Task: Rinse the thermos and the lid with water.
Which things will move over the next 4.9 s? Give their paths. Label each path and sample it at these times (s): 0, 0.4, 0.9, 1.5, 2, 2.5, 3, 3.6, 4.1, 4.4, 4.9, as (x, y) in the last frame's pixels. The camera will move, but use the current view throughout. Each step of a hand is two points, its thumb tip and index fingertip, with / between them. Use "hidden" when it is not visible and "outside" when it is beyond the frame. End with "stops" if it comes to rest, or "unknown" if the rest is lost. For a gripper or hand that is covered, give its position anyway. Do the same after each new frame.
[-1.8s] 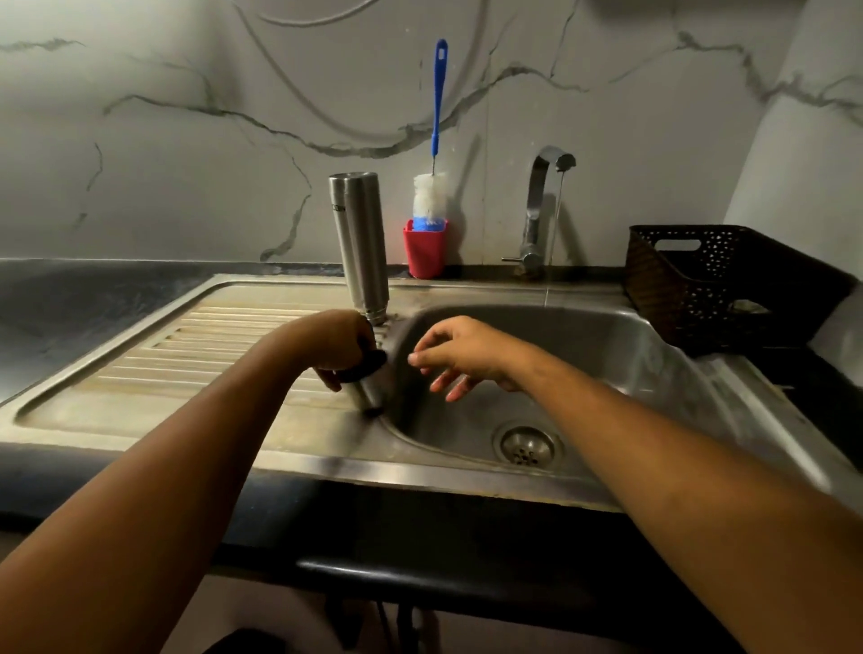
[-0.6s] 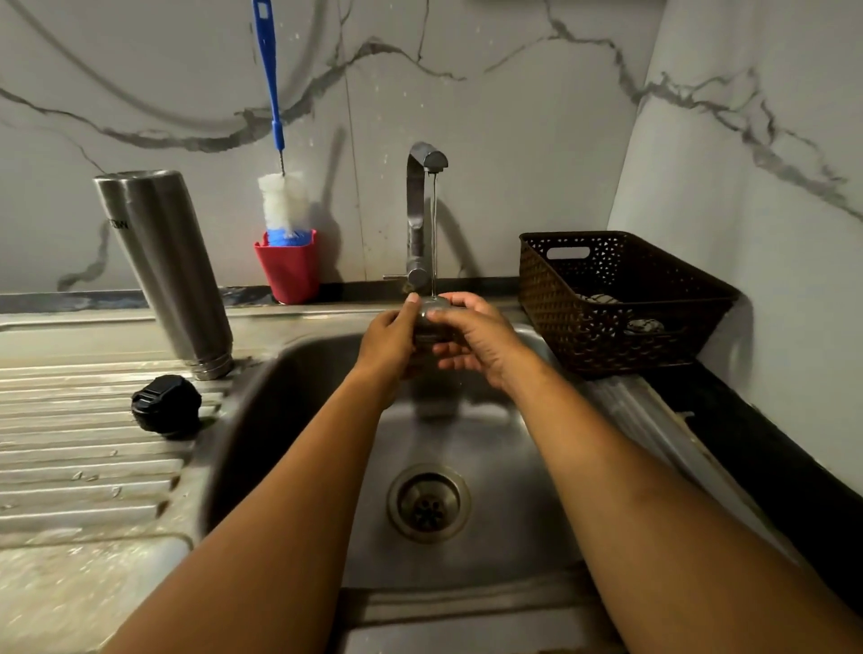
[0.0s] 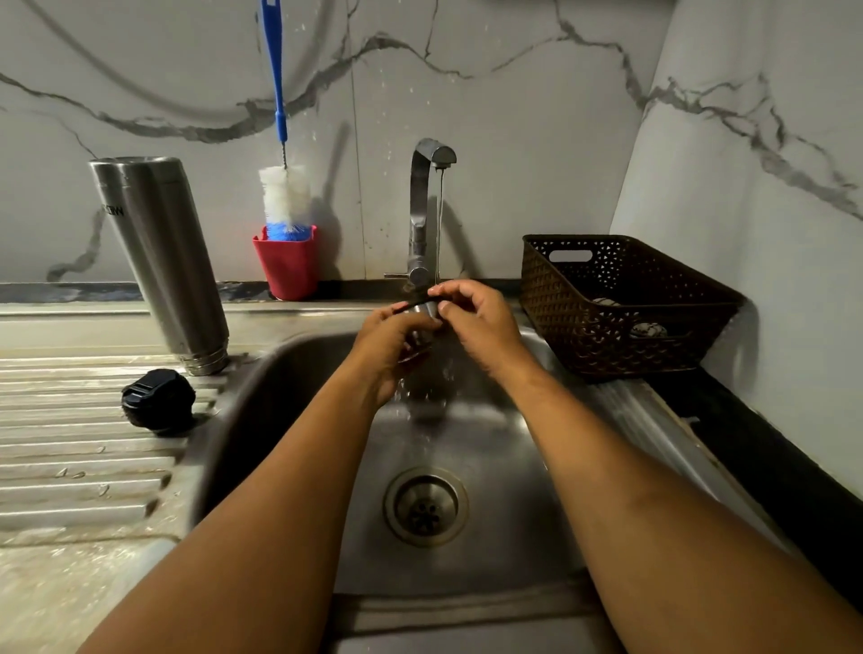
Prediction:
steel cup lid with black lining: (421, 324) (418, 330) (420, 326) (406, 341) (422, 335) (417, 335) (415, 341) (417, 357) (425, 355) (438, 345) (424, 341)
left hand: (439, 327)/(424, 313) (414, 294)/(431, 307) (407, 289)/(441, 316) (386, 308)/(432, 339) (400, 315)/(440, 338) (408, 326)/(439, 342) (406, 332)/(441, 351) (404, 339)/(435, 359) (412, 332)/(440, 368) (424, 320)/(445, 337) (415, 314)/(437, 325)
right hand: (443, 305)/(432, 291) (417, 322)/(415, 314) (416, 316)/(411, 321) (409, 353)/(401, 352) (409, 323)/(415, 322) (402, 351)/(418, 346) (405, 362)/(414, 361) (410, 381)/(413, 389) (414, 355)/(427, 365) (427, 321)/(420, 339) (427, 303)/(425, 305)

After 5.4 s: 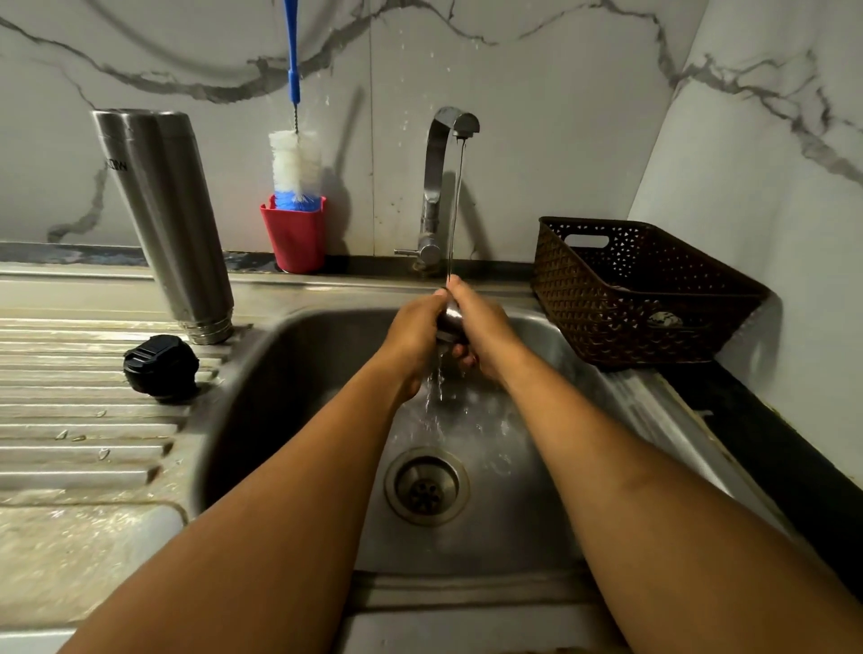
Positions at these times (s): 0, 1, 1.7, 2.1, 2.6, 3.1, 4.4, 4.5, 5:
steel cup lid with black lining: (449, 321) (432, 319) (443, 306) (442, 318) (435, 337) (443, 346) (436, 321) (435, 315) (429, 293)
left hand: (438, 290)/(459, 308) (424, 280)/(447, 299) (431, 281)/(455, 293) (422, 286)/(439, 307) (405, 287)/(428, 317) (392, 281)/(413, 307) (418, 356)/(443, 372) (417, 359)/(437, 370) (386, 307)/(404, 292)
right hand: (449, 278)/(438, 310) (427, 287)/(427, 292) (447, 267)/(441, 287) (425, 305)/(445, 293) (426, 340)/(442, 321) (433, 344)/(449, 333) (406, 310)/(430, 307) (405, 320)/(427, 294) (409, 312)/(427, 256)

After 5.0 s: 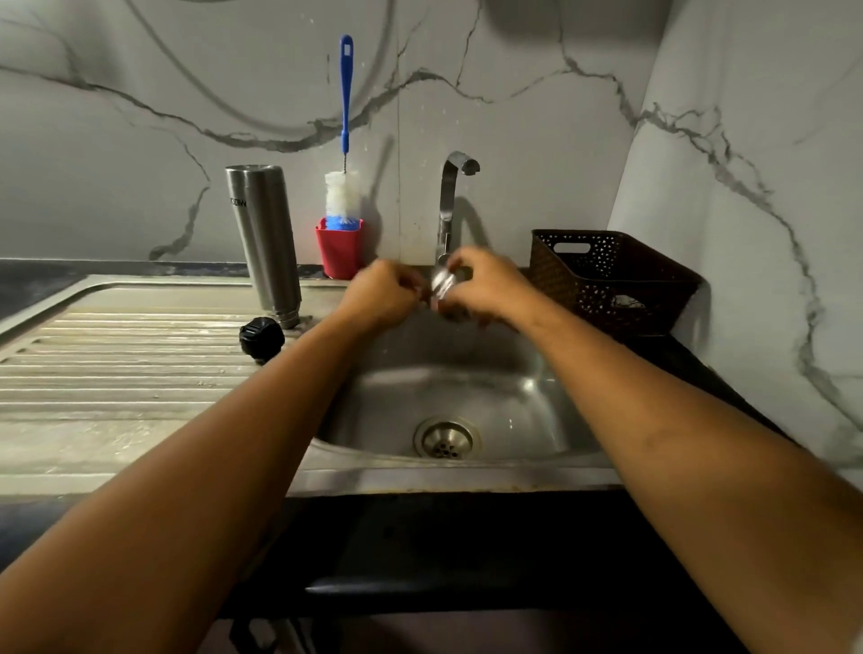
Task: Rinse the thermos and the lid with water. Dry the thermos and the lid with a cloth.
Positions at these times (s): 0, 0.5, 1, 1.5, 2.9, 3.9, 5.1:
steel cup lid with black lining: (448, 287) (431, 337) (393, 340) (228, 378) hidden (230, 388) (230, 388)
checkered cloth: (626, 302) (626, 302) (626, 302) (626, 302) (626, 302) (613, 229) (433, 284)
left hand: (418, 299)/(429, 289) (409, 332)/(419, 329) (358, 341)/(378, 335) (166, 379)/(195, 376) (546, 270)/(557, 269) (560, 247)/(567, 239) (416, 271)/(450, 275)
right hand: (434, 300)/(445, 263) (421, 339)/(429, 310) (383, 347)/(393, 319) (240, 379)/(242, 348) (599, 251)/(590, 250) (621, 194)/(628, 185) (445, 233)/(455, 255)

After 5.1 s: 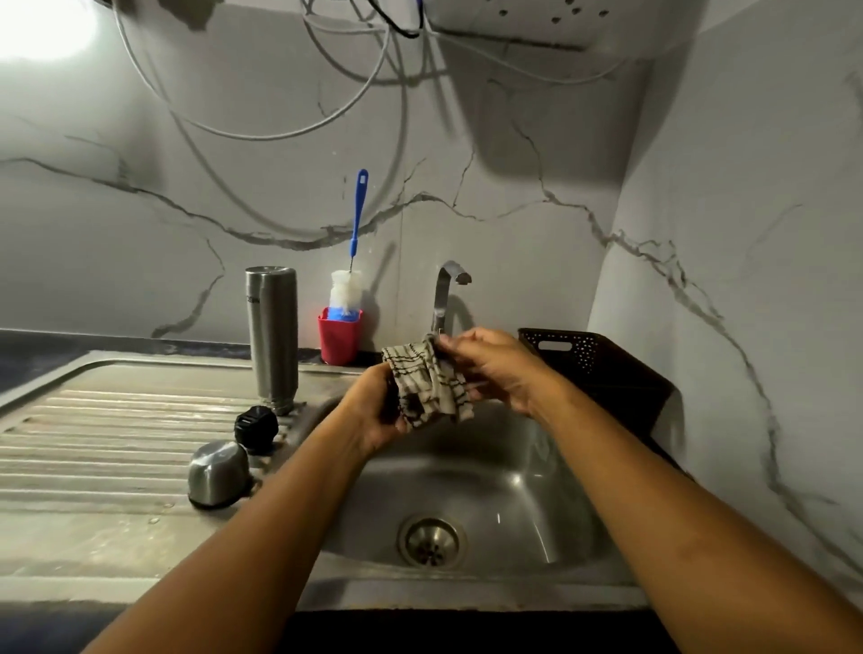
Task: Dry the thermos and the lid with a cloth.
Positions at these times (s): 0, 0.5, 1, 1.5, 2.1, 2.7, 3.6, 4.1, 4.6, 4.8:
stainless steel thermos: (274, 337) (274, 337) (274, 337) (275, 336) (290, 320) (395, 421) (405, 425) (442, 397) (405, 357) (387, 375)
checkered cloth: (426, 383) (430, 395) (390, 386) (365, 361) (352, 345) (388, 399) (412, 381) (419, 387) (427, 393) (398, 378)
left hand: (411, 366)/(441, 372) (368, 376)/(387, 386) (376, 363)/(396, 367) (292, 315)/(282, 302) (308, 318)/(279, 300) (399, 390)/(420, 399) (406, 382)/(427, 399) (412, 429)/(429, 412) (409, 354)/(399, 357) (389, 363)/(402, 368)
right hand: (439, 336)/(447, 353) (476, 367)/(481, 369) (442, 326)/(432, 364) (389, 326)/(361, 341) (373, 310)/(342, 322) (385, 395)/(393, 386) (418, 382)/(417, 366) (454, 372)/(431, 389) (425, 379)/(410, 370) (388, 394)/(399, 347)

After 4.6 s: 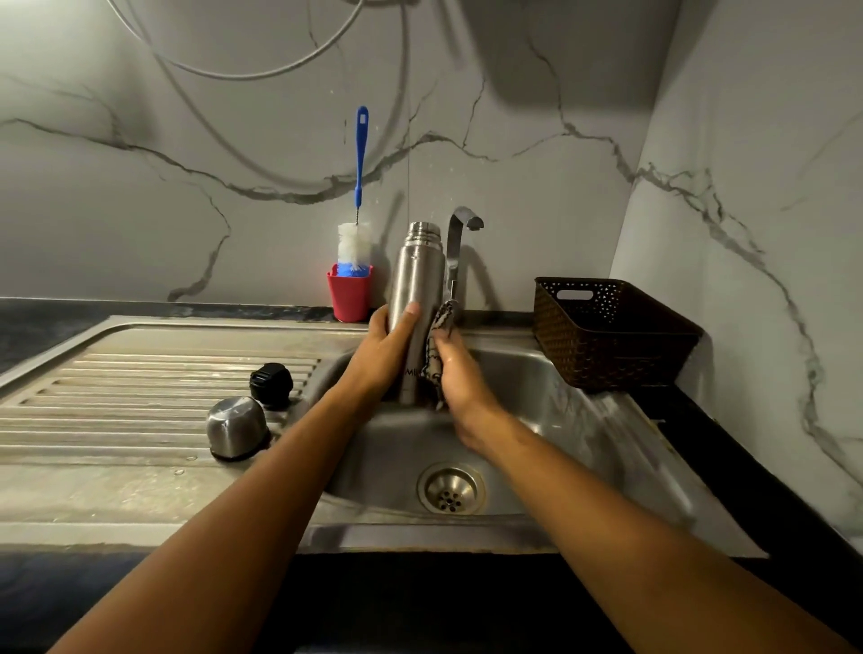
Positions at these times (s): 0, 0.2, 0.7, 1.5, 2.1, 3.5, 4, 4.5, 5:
stainless steel thermos: (417, 310) (398, 329) (391, 338) (415, 340) (396, 352) (412, 362) (400, 354) (411, 353) (403, 364)
checkered cloth: (438, 344) (407, 328) (400, 335) (428, 277) (397, 334) (440, 316) (426, 308) (464, 288) (426, 273)
left hand: (419, 305)/(409, 309) (398, 315)/(413, 320) (374, 306)/(388, 319) (413, 294)/(432, 322) (381, 308)/(404, 323) (447, 376)/(428, 319) (433, 361)/(414, 322) (442, 372)/(394, 287) (431, 343)/(359, 283)
right hand: (436, 330)/(421, 321) (398, 346)/(408, 297) (389, 352)/(400, 304) (419, 284)/(438, 250) (389, 355)/(394, 310) (437, 297)/(455, 320) (436, 294)/(443, 311) (472, 267)/(439, 280) (391, 297)/(398, 285)

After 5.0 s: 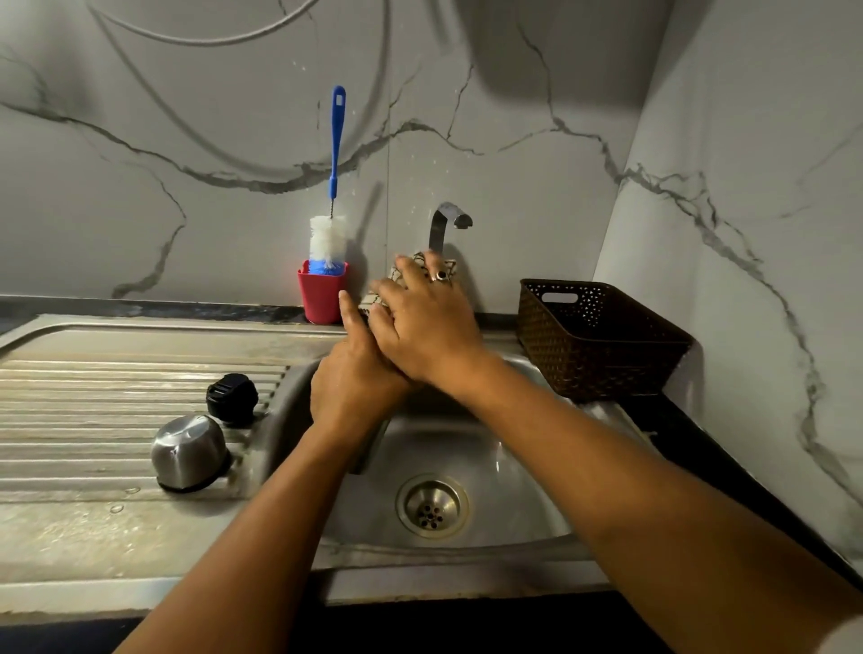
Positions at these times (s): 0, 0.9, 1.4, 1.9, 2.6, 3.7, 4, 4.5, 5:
stainless steel thermos: (384, 375) (386, 358) (380, 332) (378, 348) (361, 347) (206, 268) (186, 304) stops
checkered cloth: (411, 275) (425, 312) (404, 305) (404, 326) (382, 315) (368, 378) (350, 376) (351, 376) (361, 387)
left hand: (415, 352)/(335, 285) (424, 338)/(372, 308) (340, 287)/(367, 299) (334, 293)/(366, 306) (354, 287)/(361, 308) (237, 237)/(191, 236) (214, 273)/(172, 276) (201, 288)/(132, 286) (245, 415)/(242, 376)
right hand: (372, 302)/(379, 288) (430, 282)/(388, 294) (413, 280)/(392, 279) (406, 292)/(383, 305) (381, 288)/(359, 307) (401, 328)/(360, 345) (386, 334)/(344, 346) (387, 325)/(346, 343) (386, 336)/(353, 356)

